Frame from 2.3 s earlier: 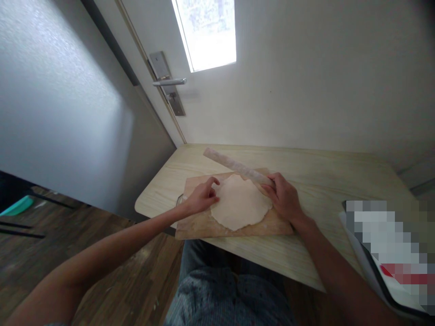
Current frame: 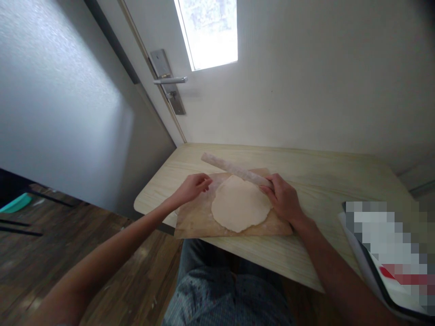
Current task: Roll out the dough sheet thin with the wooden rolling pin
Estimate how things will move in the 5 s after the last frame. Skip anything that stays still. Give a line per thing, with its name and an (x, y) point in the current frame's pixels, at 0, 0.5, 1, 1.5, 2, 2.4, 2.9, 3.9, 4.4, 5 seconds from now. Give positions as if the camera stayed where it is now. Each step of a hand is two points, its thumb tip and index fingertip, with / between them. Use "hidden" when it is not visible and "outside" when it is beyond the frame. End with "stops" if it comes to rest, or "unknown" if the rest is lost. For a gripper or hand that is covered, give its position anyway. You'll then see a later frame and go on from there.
wooden rolling pin: (241, 172) (238, 177) (238, 197) (240, 204) (244, 204) (243, 208) (244, 217) (242, 231) (244, 214) (243, 202)
left hand: (213, 181)/(210, 187) (205, 177)/(204, 162) (217, 201)/(209, 201) (227, 203)/(218, 200) (227, 182)/(227, 174) (227, 186)/(223, 174) (228, 205)/(225, 187) (228, 231)/(222, 207) (230, 208)/(225, 191) (226, 180)/(223, 174)
right hand: (261, 186)/(264, 184) (259, 189)/(261, 187) (258, 202)/(262, 198) (260, 202)/(256, 193) (260, 190)/(254, 179) (262, 196)/(257, 182) (266, 217)/(261, 197) (269, 237)/(261, 209) (260, 195)/(257, 181) (252, 175)/(255, 165)

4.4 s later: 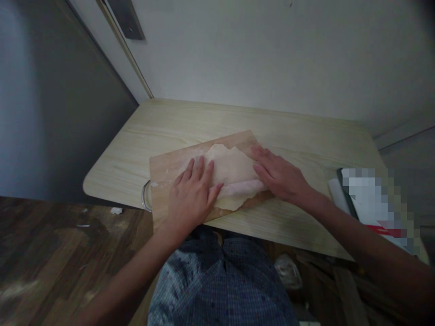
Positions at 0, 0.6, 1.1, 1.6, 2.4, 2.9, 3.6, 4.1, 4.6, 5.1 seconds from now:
wooden rolling pin: (237, 188) (233, 174) (233, 178) (237, 187) (243, 201) (254, 156) (268, 150) (263, 151) stops
flat dough sheet: (231, 177) (229, 178) (229, 178) (229, 177) (231, 178) (228, 179) (237, 186) (223, 168) stops
left hand: (221, 183)/(213, 162) (214, 148)/(208, 142) (218, 160)/(211, 141) (216, 180)/(217, 158) (223, 212)/(222, 188) (195, 161)/(197, 158) (218, 169)/(214, 169) (200, 172)/(191, 173) (211, 178)/(211, 169) (240, 186)/(239, 161)
right hand: (256, 166)/(250, 150) (244, 142)/(246, 131) (244, 151)/(245, 132) (252, 165)/(246, 146) (259, 203)/(258, 183) (277, 186)/(272, 188) (285, 177)/(279, 186) (283, 178)/(279, 187) (280, 179)/(277, 187) (280, 176)/(276, 183)

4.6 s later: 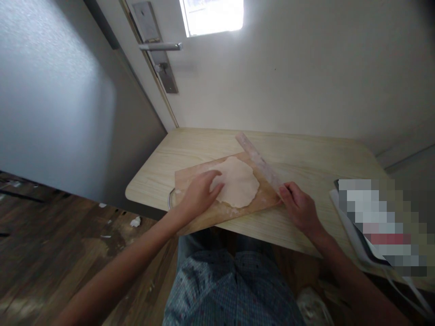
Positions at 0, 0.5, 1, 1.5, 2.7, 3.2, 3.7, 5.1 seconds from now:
wooden rolling pin: (263, 168) (263, 165) (262, 165) (246, 175) (235, 181) (237, 179) (241, 173) (239, 174)
left hand: (223, 185)/(223, 179) (247, 194)/(246, 174) (246, 217)/(243, 188) (220, 212)/(210, 186) (213, 174)/(212, 166) (217, 169)/(216, 164) (219, 156)/(218, 150) (216, 165)/(214, 157)
right hand: (280, 187)/(280, 195) (280, 185)/(279, 192) (278, 183)/(278, 190) (267, 186)/(270, 188) (256, 187)/(258, 184) (251, 181)/(250, 169) (253, 161)/(250, 152) (258, 170)/(257, 164)

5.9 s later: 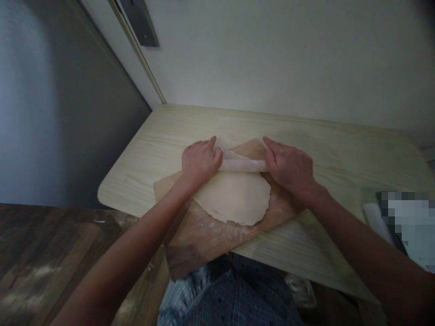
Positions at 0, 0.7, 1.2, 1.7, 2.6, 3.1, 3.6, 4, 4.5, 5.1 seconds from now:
wooden rolling pin: (243, 165) (241, 153) (240, 150) (241, 158) (243, 191) (242, 176) (239, 165) (237, 163) (237, 161) (239, 166)
left hand: (217, 149)/(215, 141) (213, 134)/(212, 134) (211, 131)/(208, 132) (213, 144)/(211, 146) (220, 204)/(209, 183) (218, 165)/(212, 153) (218, 150)/(209, 141) (213, 143)/(209, 141) (211, 139)/(209, 142) (219, 146)/(216, 150)
right hand: (268, 151)/(264, 139) (264, 134)/(260, 126) (265, 132)/(264, 127) (268, 148)/(262, 141) (279, 207)/(270, 185) (266, 170)/(260, 157) (254, 155)/(251, 142) (250, 146)/(250, 131) (253, 139)/(253, 129) (252, 149)/(251, 138)

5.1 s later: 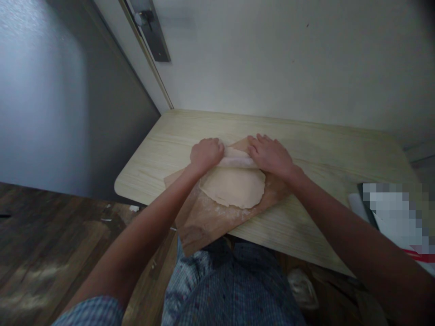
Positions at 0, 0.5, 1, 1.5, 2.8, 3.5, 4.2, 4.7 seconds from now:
wooden rolling pin: (239, 162) (240, 161) (240, 168) (240, 176) (240, 171) (240, 163) (240, 170) (237, 164)
left hand: (220, 144)/(218, 148) (235, 146)/(233, 150) (236, 154)/(233, 152) (236, 166)/(231, 158) (236, 158)/(232, 152) (236, 147)/(233, 147) (234, 160)/(229, 150) (216, 152)/(204, 139)
right hand: (250, 147)/(249, 138) (239, 148)/(238, 139) (241, 157)/(240, 151) (240, 168)/(238, 160) (239, 161)/(237, 153) (239, 149)/(236, 147) (242, 164)/(239, 157) (258, 154)/(256, 145)

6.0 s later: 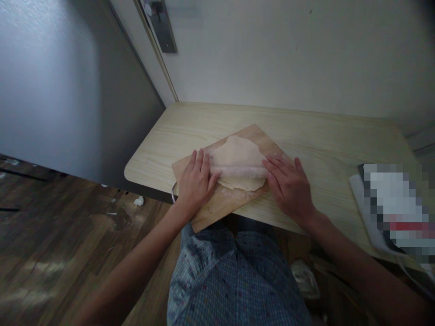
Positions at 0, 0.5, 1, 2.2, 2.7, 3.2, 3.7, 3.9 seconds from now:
wooden rolling pin: (242, 172) (245, 185) (242, 174) (234, 151) (237, 163) (239, 177) (241, 191) (243, 196)
left hand: (220, 173)/(210, 155) (222, 210)/(208, 181) (225, 191)/(206, 166) (213, 131)/(207, 145) (213, 155)/(210, 155) (217, 186)/(207, 167) (220, 211)/(209, 185) (224, 220)/(212, 191)
right hand: (269, 175)/(261, 162) (273, 203)/(266, 181) (266, 177)/(259, 163) (245, 130)/(248, 133) (252, 155)/(249, 149) (253, 187)/(251, 167) (254, 215)/(258, 189) (257, 223)/(258, 199)

